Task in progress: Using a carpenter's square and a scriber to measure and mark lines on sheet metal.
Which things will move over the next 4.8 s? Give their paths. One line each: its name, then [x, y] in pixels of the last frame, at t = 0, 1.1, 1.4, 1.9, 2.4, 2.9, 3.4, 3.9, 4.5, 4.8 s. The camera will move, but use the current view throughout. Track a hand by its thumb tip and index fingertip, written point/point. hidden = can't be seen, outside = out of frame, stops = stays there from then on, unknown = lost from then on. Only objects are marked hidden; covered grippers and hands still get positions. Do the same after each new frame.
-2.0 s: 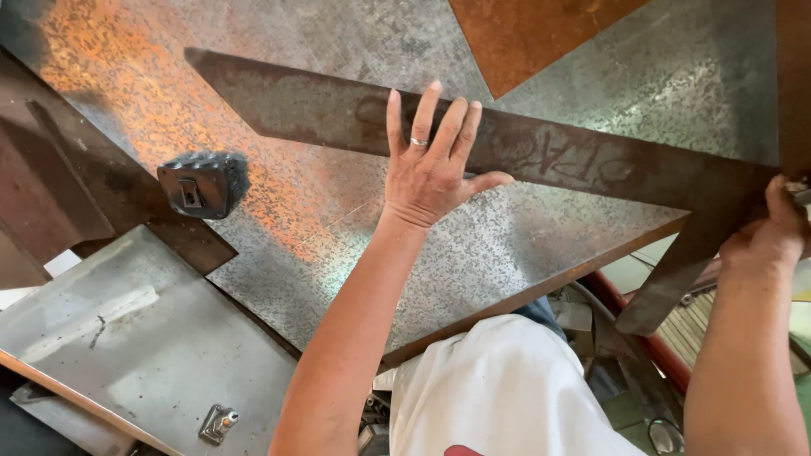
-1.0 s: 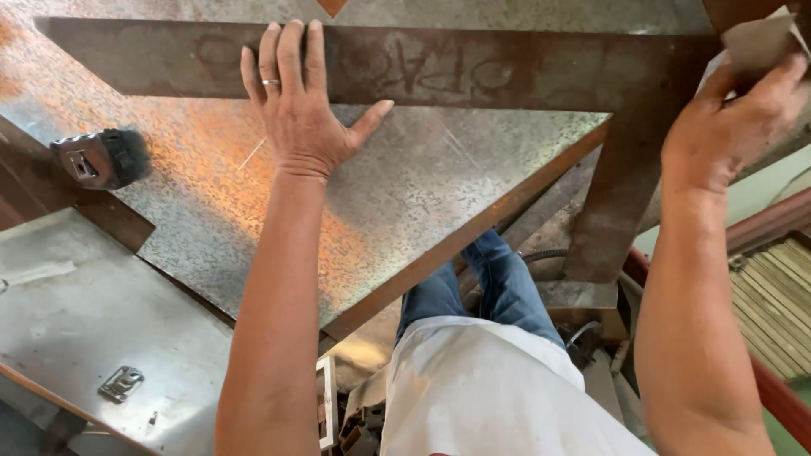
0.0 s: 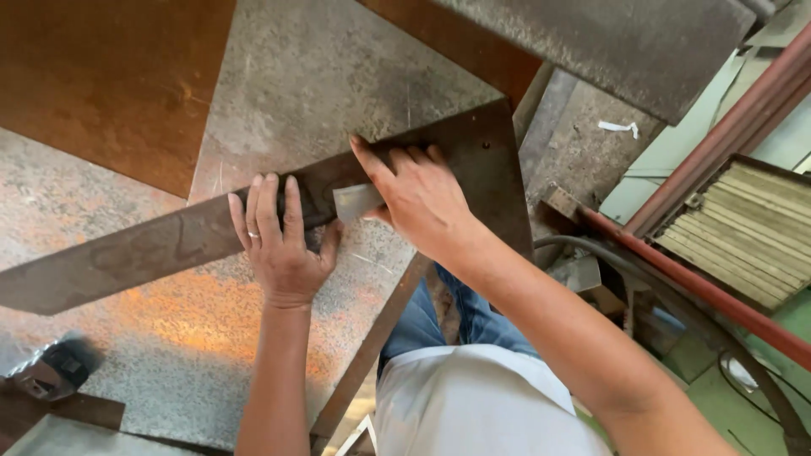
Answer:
dark steel carpenter's square: [323, 190] [311, 190] [306, 189] [319, 184] [309, 186] [322, 185] [317, 187] [326, 165] [309, 180] [318, 176]
small flat metal scriber: [361, 200] [387, 195] [391, 196] [382, 200] [378, 197] [379, 195] [380, 190] [390, 164] [411, 169] [417, 173]
left hand: [343, 217]/[291, 180] [294, 232]/[214, 197] [257, 242]/[154, 216] [255, 238]/[156, 206] [254, 241]/[155, 212] [273, 240]/[174, 221] [270, 246]/[173, 228] [275, 222]/[179, 200] [280, 225]/[190, 198] [276, 218]/[193, 190]
right hand: [370, 213]/[356, 136] [401, 207]/[365, 141] [404, 209]/[368, 141] [402, 208]/[363, 135] [398, 205]/[359, 132] [399, 204]/[356, 129] [398, 197]/[353, 130] [403, 178]/[363, 109] [422, 186]/[379, 117] [425, 189]/[385, 115]

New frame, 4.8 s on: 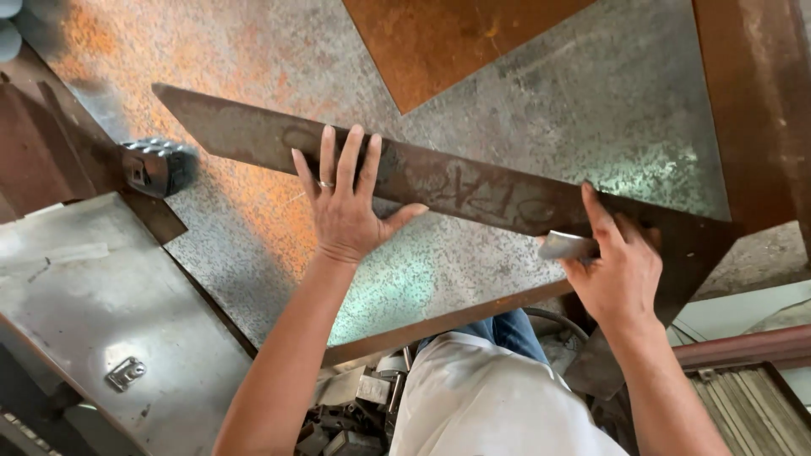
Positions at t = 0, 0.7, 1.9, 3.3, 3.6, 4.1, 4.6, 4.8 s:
dark steel carpenter's square: [488, 195] [487, 191] [477, 189] [462, 175] [460, 172] [454, 176] [482, 186] [490, 177]
small flat metal scriber: [570, 247] [568, 253] [526, 238] [497, 149] [534, 158] [532, 163] [652, 320] [640, 319]
left hand: [426, 205]/[377, 137] [424, 197]/[393, 134] [388, 202]/[369, 140] [578, 219]/[486, 165] [589, 227]/[486, 164] [583, 232]/[485, 166] [576, 237]/[494, 167] [518, 190]/[444, 169]
right hand: [561, 260]/[587, 185] [560, 254]/[587, 192] [531, 251]/[568, 183] [504, 161]/[522, 156] [546, 170]/[561, 162] [549, 174]/[564, 172] [664, 300]/[672, 296] [650, 299]/[631, 303]

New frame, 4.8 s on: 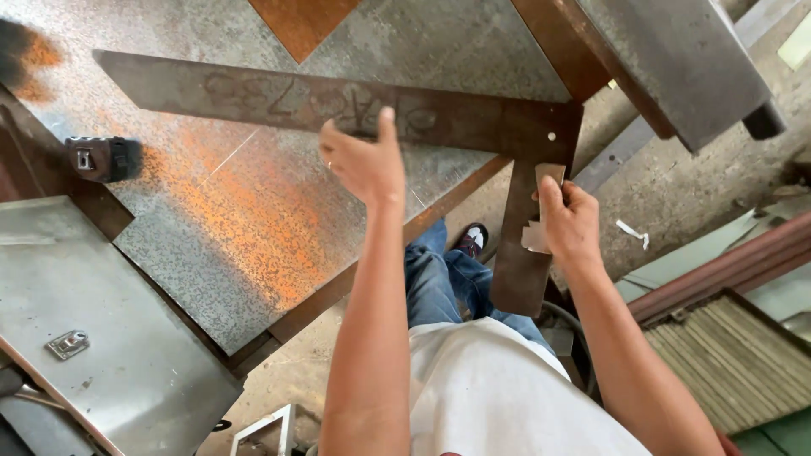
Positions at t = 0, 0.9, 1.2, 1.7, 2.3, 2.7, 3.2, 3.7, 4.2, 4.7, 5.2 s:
dark steel carpenter's square: [374, 111] [400, 100] [346, 130] [392, 110] [428, 127] [433, 106] [432, 107] [439, 112] [439, 106] stops
small flat metal scriber: [545, 206] [462, 158] [416, 132] [434, 236] [474, 237] [475, 236] [474, 233] [478, 232] [484, 229] [482, 224] [481, 222]
left hand: [396, 113]/[335, 116] [365, 194]/[364, 210] [374, 138]/[352, 133] [379, 97]/[372, 91] [430, 41]/outside [442, 19]/outside [449, 20]/outside [451, 23]/outside stops

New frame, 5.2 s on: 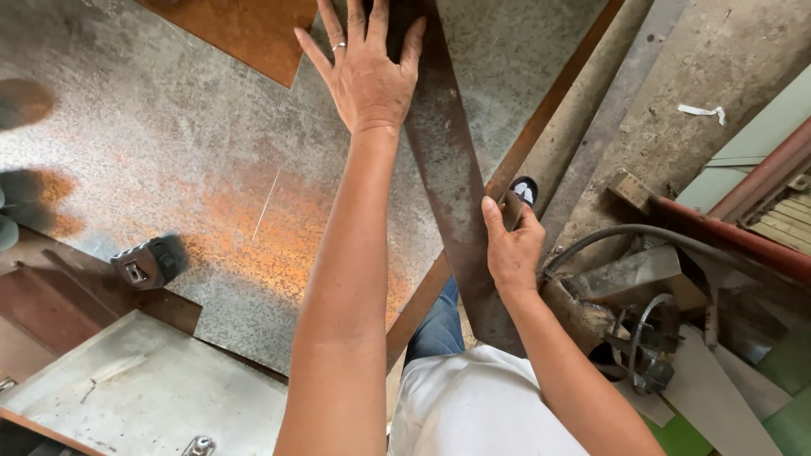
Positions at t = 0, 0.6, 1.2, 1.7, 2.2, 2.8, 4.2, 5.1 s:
dark steel carpenter's square: [431, 108] [434, 105] [431, 106] [436, 101] [436, 104] [433, 108] [421, 11] [401, 189]
small flat metal scriber: [511, 210] [512, 210] [549, 180] [467, 33] outside [458, 37] [467, 22] [492, 116]
left hand: [419, 24]/outside [423, 26]/outside [416, 23]/outside [429, 123]/outside [427, 123]/outside [425, 128]/outside [413, 125]/[431, 138] [336, 208]/[350, 216]
right hand: [488, 202]/[494, 204] [488, 203]/[492, 200] [533, 180]/[526, 178] [465, 41]/[484, 45] [448, 20]/[455, 21] [459, 51]/[472, 53] outside/[448, 15] [490, 142]/[503, 118]

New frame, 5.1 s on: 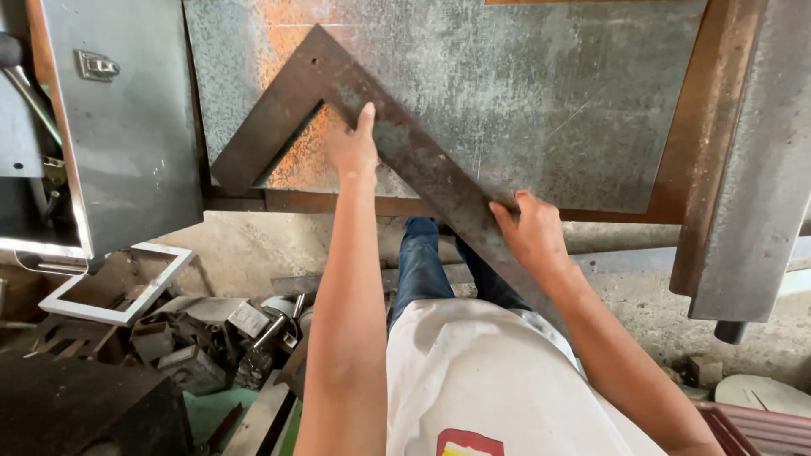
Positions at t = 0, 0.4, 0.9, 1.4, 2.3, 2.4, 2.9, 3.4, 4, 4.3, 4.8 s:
small flat metal scriber: [509, 203] [531, 224] [525, 237] [519, 225] [524, 224] [525, 224] [535, 223] [532, 227] [524, 225] stops
left hand: [371, 106]/[366, 122] [378, 109]/[367, 143] [387, 111]/[377, 83] [391, 110]/[374, 78] [395, 112]/[377, 76] [395, 111]/[376, 76] [384, 110]/[372, 93] [384, 112]/[372, 90] [383, 109]/[367, 88] [383, 108]/[366, 84] [384, 104]/[365, 80]
right hand: [491, 211]/[510, 211] [515, 226]/[532, 228] [494, 263]/[533, 228] [504, 229]/[521, 233] [501, 216]/[509, 216] [502, 216]/[511, 215] [509, 216]/[517, 218] [505, 216]/[517, 222] [500, 214]/[509, 216] [499, 211]/[505, 213] [503, 209]/[512, 214]

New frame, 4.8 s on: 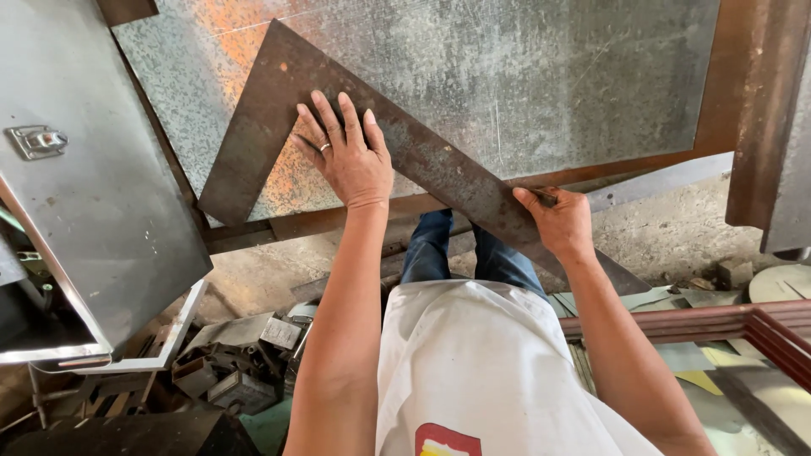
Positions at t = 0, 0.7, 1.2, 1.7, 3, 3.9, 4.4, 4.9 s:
dark steel carpenter's square: [412, 149] [423, 165] [424, 163] [423, 168] [465, 157] [406, 180] [422, 183] [437, 153]
small flat metal scriber: [545, 198] [403, 91] [392, 80] [379, 79] [653, 218] outside outside [585, 8]
left hand: [369, 114]/[342, 91] [421, 166]/[335, 95] [423, 165]/[337, 94] [421, 166]/[338, 96] [401, 170]/[415, 94] [413, 228]/[382, 179] [419, 241]/[397, 193] [432, 225]/[403, 177]
right hand: [518, 193]/[527, 194] [398, 102]/[413, 103] [397, 87]/[407, 76] [390, 88]/[404, 85] [623, 200]/[629, 224] [539, 13]/outside [556, 33]/outside [562, 52]/outside

